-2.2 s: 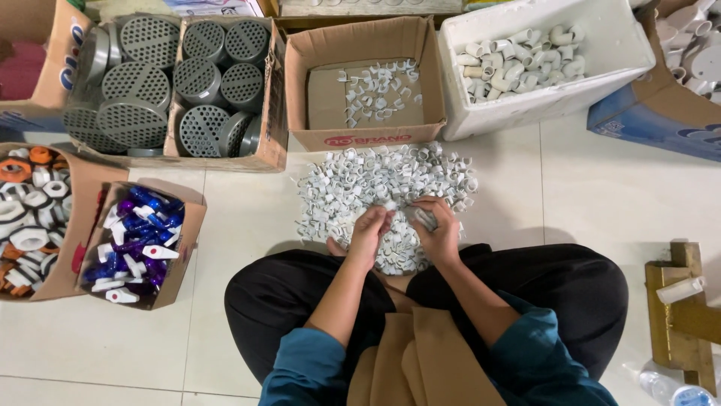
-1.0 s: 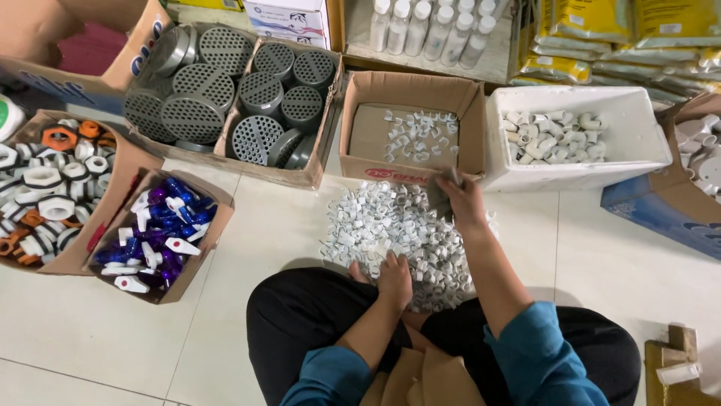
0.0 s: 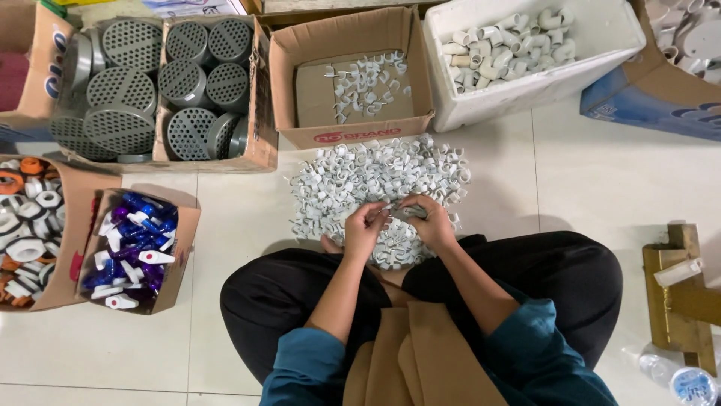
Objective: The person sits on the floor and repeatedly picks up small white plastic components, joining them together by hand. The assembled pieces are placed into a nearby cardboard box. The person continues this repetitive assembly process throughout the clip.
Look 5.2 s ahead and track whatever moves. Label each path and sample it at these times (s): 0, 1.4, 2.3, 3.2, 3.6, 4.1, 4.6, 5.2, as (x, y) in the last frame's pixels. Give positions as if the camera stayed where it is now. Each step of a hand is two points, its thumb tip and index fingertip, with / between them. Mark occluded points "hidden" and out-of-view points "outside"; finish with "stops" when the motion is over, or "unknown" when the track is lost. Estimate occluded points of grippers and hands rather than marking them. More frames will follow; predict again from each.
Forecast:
left hand: (385, 213)/(384, 204) (404, 225)/(399, 207) (399, 214)/(390, 211) (380, 211)/(381, 212) (379, 208)/(382, 209) (378, 207)/(381, 206) (379, 206)/(382, 205) (389, 219)/(395, 211)
right hand: (407, 219)/(399, 203) (413, 218)/(411, 204) (395, 219)/(407, 208) (394, 225)/(397, 213) (404, 220)/(390, 212) (401, 229)/(393, 222) (419, 206)/(425, 200) (417, 209)/(421, 195)

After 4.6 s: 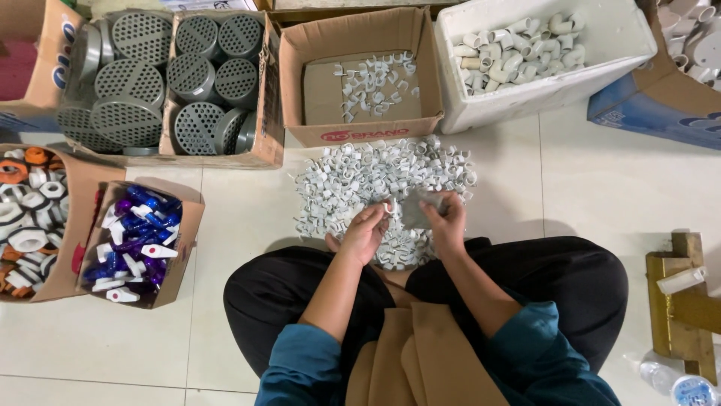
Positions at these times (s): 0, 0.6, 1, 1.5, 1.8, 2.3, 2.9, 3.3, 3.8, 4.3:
gray cloth: (421, 210) (424, 207) (416, 211) (395, 229) (398, 171) (394, 174) (398, 234) (388, 228) (407, 218) (420, 222)
small white plastic clip: (389, 208) (397, 210) (406, 226) (382, 200) hidden hidden hidden hidden hidden hidden
left hand: (383, 206)/(386, 205) (392, 219)/(398, 211) (408, 230)/(411, 224) (389, 208)/(390, 207) (382, 201)/(358, 183) (384, 225)/(376, 216) (359, 225)/(360, 228) (368, 228)/(364, 219) (379, 226)/(376, 222) (383, 225)/(384, 220)
right hand: (423, 206)/(430, 200) (421, 210)/(425, 196) (414, 219)/(412, 206) (387, 197)/(386, 191) (387, 150)/(393, 154) (369, 141)/(377, 138) (387, 233)/(407, 215) (387, 234)/(396, 213) (403, 222)/(414, 201) (415, 226)/(411, 215)

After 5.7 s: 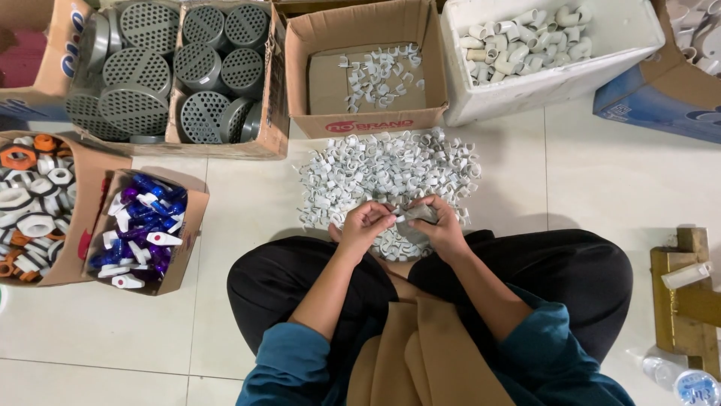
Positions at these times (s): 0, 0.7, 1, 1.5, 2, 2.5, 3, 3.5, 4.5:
gray cloth: (416, 221) (415, 222) (416, 219) (418, 217) (404, 218) (391, 217) (397, 216) (386, 216) (401, 178)
left hand: (394, 218)/(389, 214) (395, 219)/(395, 207) (403, 229)/(400, 211) (398, 220)/(394, 207) (385, 224)/(385, 201) (381, 223)/(380, 198) (385, 223)/(377, 185) (386, 222)/(385, 195) (383, 201)/(362, 180)
right hand: (406, 223)/(415, 207) (405, 224)/(416, 209) (403, 226)/(421, 209) (412, 218)/(420, 201) (408, 224)/(396, 219) (408, 224)/(388, 230) (410, 227)/(395, 204) (398, 226)/(386, 218) (393, 148)/(399, 151)

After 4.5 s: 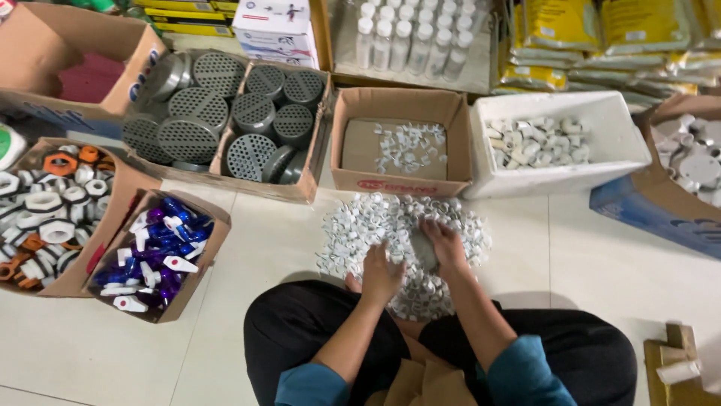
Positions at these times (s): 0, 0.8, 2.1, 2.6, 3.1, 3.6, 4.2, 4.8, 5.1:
gray cloth: (425, 247) (439, 280) (434, 290) (441, 284) (437, 289) (438, 285) (443, 291) stops
left hand: (405, 265)/(386, 243) (384, 285)/(384, 263) (423, 294)/(425, 273) (429, 291)/(428, 282) (424, 300)/(426, 275) (433, 299)/(428, 269) (435, 304)/(437, 280) (436, 293)/(431, 270) (440, 293)/(435, 273)
right hand: (423, 219)/(424, 221) (421, 263)/(428, 255) (431, 283)/(433, 272) (433, 286)/(437, 273) (431, 295)/(439, 281) (438, 294)/(436, 277) (444, 300)/(445, 282) stops

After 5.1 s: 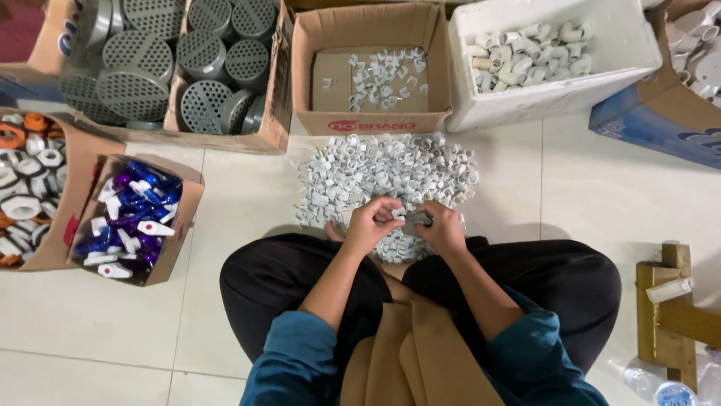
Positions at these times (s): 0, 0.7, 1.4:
left hand: (408, 222)/(402, 203) (395, 212)/(394, 208) (388, 208)/(389, 208)
right hand: (418, 225)/(416, 210) (403, 210)/(402, 194) (418, 213)/(412, 200)

